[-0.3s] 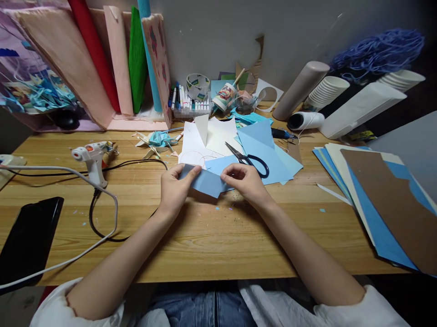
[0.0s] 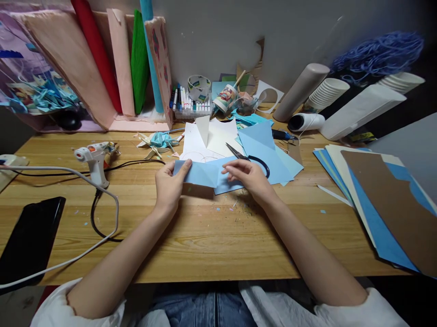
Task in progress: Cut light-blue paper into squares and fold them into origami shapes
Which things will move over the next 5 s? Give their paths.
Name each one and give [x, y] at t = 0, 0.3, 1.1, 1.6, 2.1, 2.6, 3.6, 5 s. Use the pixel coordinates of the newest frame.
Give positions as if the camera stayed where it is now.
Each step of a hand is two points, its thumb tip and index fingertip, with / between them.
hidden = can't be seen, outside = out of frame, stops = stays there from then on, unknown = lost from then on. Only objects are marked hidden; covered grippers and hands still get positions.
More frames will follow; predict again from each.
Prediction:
creased light-blue paper square: [199, 174] [214, 174] [200, 164] [180, 153] [175, 152] [176, 153] [174, 152] [182, 158]
black scissors: [248, 161] [248, 161] [246, 163] [227, 180] [217, 197] [217, 198] [213, 197] [213, 200]
left hand: [191, 161]/[189, 169] [208, 175]/[204, 173] [215, 181]/[209, 178] [200, 166]/[198, 171] [196, 166]/[193, 171] [197, 167]/[194, 172] [195, 166]/[193, 166] [200, 173]/[196, 176]
right hand: [225, 171]/[224, 172] [227, 167]/[228, 170] [249, 173]/[251, 164] [233, 170]/[217, 185] [227, 192]/[209, 207] [225, 192]/[209, 206] [209, 202]/[209, 206] [214, 200]/[206, 209]

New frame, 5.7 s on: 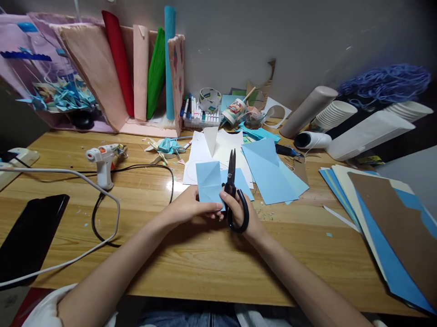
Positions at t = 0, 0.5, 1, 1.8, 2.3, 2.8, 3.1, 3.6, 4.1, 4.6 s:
creased light-blue paper square: [209, 183] [210, 192] [203, 196] [227, 181] [209, 172] [190, 158] [189, 161] [189, 162] [188, 163] [187, 166]
black scissors: [234, 194] [234, 193] [228, 199] [259, 183] [240, 190] [225, 213] [224, 215] stops
left hand: [223, 206]/[222, 206] [218, 191]/[217, 186] [209, 176]/[203, 184] [211, 190]/[224, 188] [218, 185]/[214, 192] [208, 176]/[202, 182] [206, 178]/[201, 183] [207, 178]/[202, 185] [206, 178]/[201, 182] [202, 174]/[198, 178]
right hand: [219, 192]/[220, 200] [217, 196]/[224, 201] [218, 195]/[216, 205] [231, 184]/[239, 183] [229, 184]/[223, 192] [222, 200]/[208, 218] [222, 202]/[209, 221] [222, 203]/[210, 224] [213, 211]/[213, 224] [228, 215]/[208, 226]

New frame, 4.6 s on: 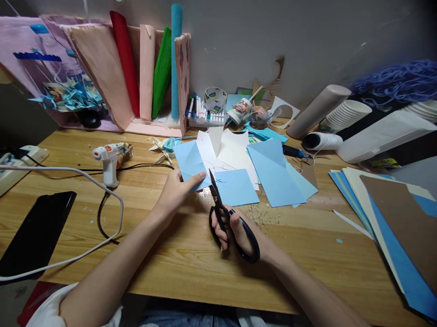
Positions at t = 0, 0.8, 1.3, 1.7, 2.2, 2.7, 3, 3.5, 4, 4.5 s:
creased light-blue paper square: [192, 165] [198, 168] [196, 171] [204, 180] [204, 180] [205, 182] [206, 183] [211, 188] [210, 186] [215, 192]
black scissors: [226, 218] [226, 218] [225, 219] [228, 217] [227, 219] [227, 216] [228, 219] [233, 214] [255, 185] [258, 176]
left hand: [207, 174]/[203, 178] [215, 179]/[209, 183] [206, 170]/[205, 173] [216, 179]/[211, 183] [216, 180]/[211, 184] [217, 180]/[212, 185] [218, 181]/[212, 184] [222, 187]/[217, 191] [220, 185]/[218, 187] [222, 189]/[224, 191]
right hand: [234, 217]/[212, 228] [221, 220]/[215, 226] [222, 219]/[214, 228] [238, 213]/[212, 225] [222, 217]/[213, 224] [220, 215]/[214, 221] [241, 215]/[213, 224] [239, 211]/[218, 220] [244, 178]/[242, 191] [250, 181]/[248, 171]

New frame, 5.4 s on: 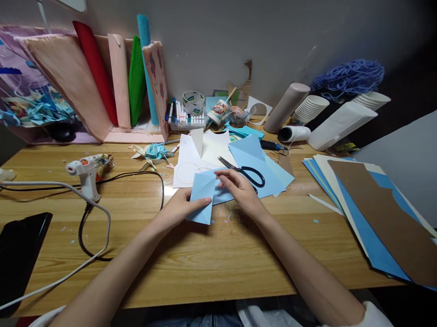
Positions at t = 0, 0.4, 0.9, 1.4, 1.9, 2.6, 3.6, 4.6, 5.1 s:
creased light-blue paper square: [202, 195] [207, 189] [205, 188] [201, 185] [189, 181] [211, 182] [210, 186] [202, 183] [200, 183]
left hand: [212, 199]/[211, 200] [216, 208]/[201, 175] [215, 198]/[211, 179] [196, 185]/[201, 183] [193, 181]/[184, 171] [195, 175]/[209, 180] [200, 183]/[202, 193] [195, 182]/[192, 195] [197, 182]/[198, 186]
right hand: [220, 179]/[215, 172] [217, 182]/[221, 177] [217, 182]/[218, 172] [218, 184]/[215, 180] [211, 197]/[206, 188] [219, 180]/[219, 181] [216, 196]/[207, 187] [219, 195]/[217, 179] [221, 187]/[217, 177]

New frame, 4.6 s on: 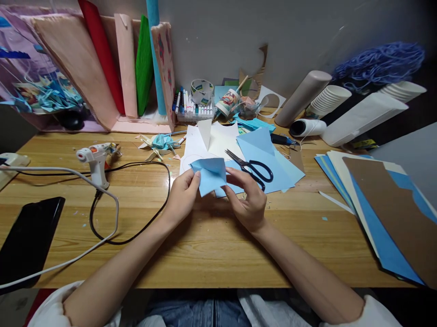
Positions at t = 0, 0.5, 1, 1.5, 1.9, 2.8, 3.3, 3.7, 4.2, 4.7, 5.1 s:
creased light-blue paper square: [210, 174] [208, 174] [214, 190] [217, 199] [208, 180] [212, 185] [214, 182] [212, 179] [216, 175] [218, 166] [212, 167]
left hand: [203, 173]/[199, 186] [205, 174]/[205, 178] [208, 182]/[202, 190] [209, 194]/[206, 199] [204, 175]/[205, 175] [210, 180]/[208, 190] [224, 197]/[216, 187] [221, 189]/[220, 189] [223, 193]/[220, 181] [212, 175]/[213, 174] [220, 187]/[216, 177]
right hand: [227, 187]/[225, 170] [229, 179]/[226, 169] [224, 179]/[219, 178] [220, 191]/[213, 190] [228, 178]/[225, 170] [221, 181]/[218, 184] [223, 177]/[222, 183] [222, 179]/[219, 182] [224, 177]/[224, 183] [225, 177]/[227, 181] [224, 185]/[220, 183]

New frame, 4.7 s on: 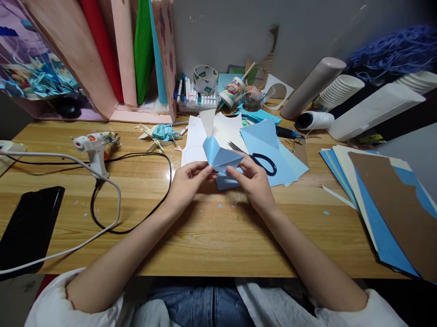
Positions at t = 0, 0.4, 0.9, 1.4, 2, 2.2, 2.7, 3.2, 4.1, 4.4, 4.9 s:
creased light-blue paper square: [221, 157] [215, 159] [218, 172] [211, 166] [214, 168] [212, 170] [216, 182] [219, 182] [209, 185] [211, 185] [208, 178]
left hand: [215, 167]/[216, 166] [223, 179]/[219, 168] [222, 178]/[227, 168] [220, 173]/[220, 172] [223, 181]/[219, 180] [221, 179]/[214, 179] [219, 188]/[213, 197] [225, 183]/[220, 196] [213, 170]/[206, 184] [212, 172]/[213, 179] [209, 166]/[203, 180]
right hand: [229, 168]/[230, 173] [227, 177]/[222, 175] [225, 180]/[219, 176] [220, 180]/[219, 175] [223, 173]/[225, 174] [220, 176]/[223, 178] [213, 184]/[219, 184] [221, 172]/[224, 183] [211, 185]/[218, 189] [217, 176]/[219, 186] [212, 183]/[218, 185]

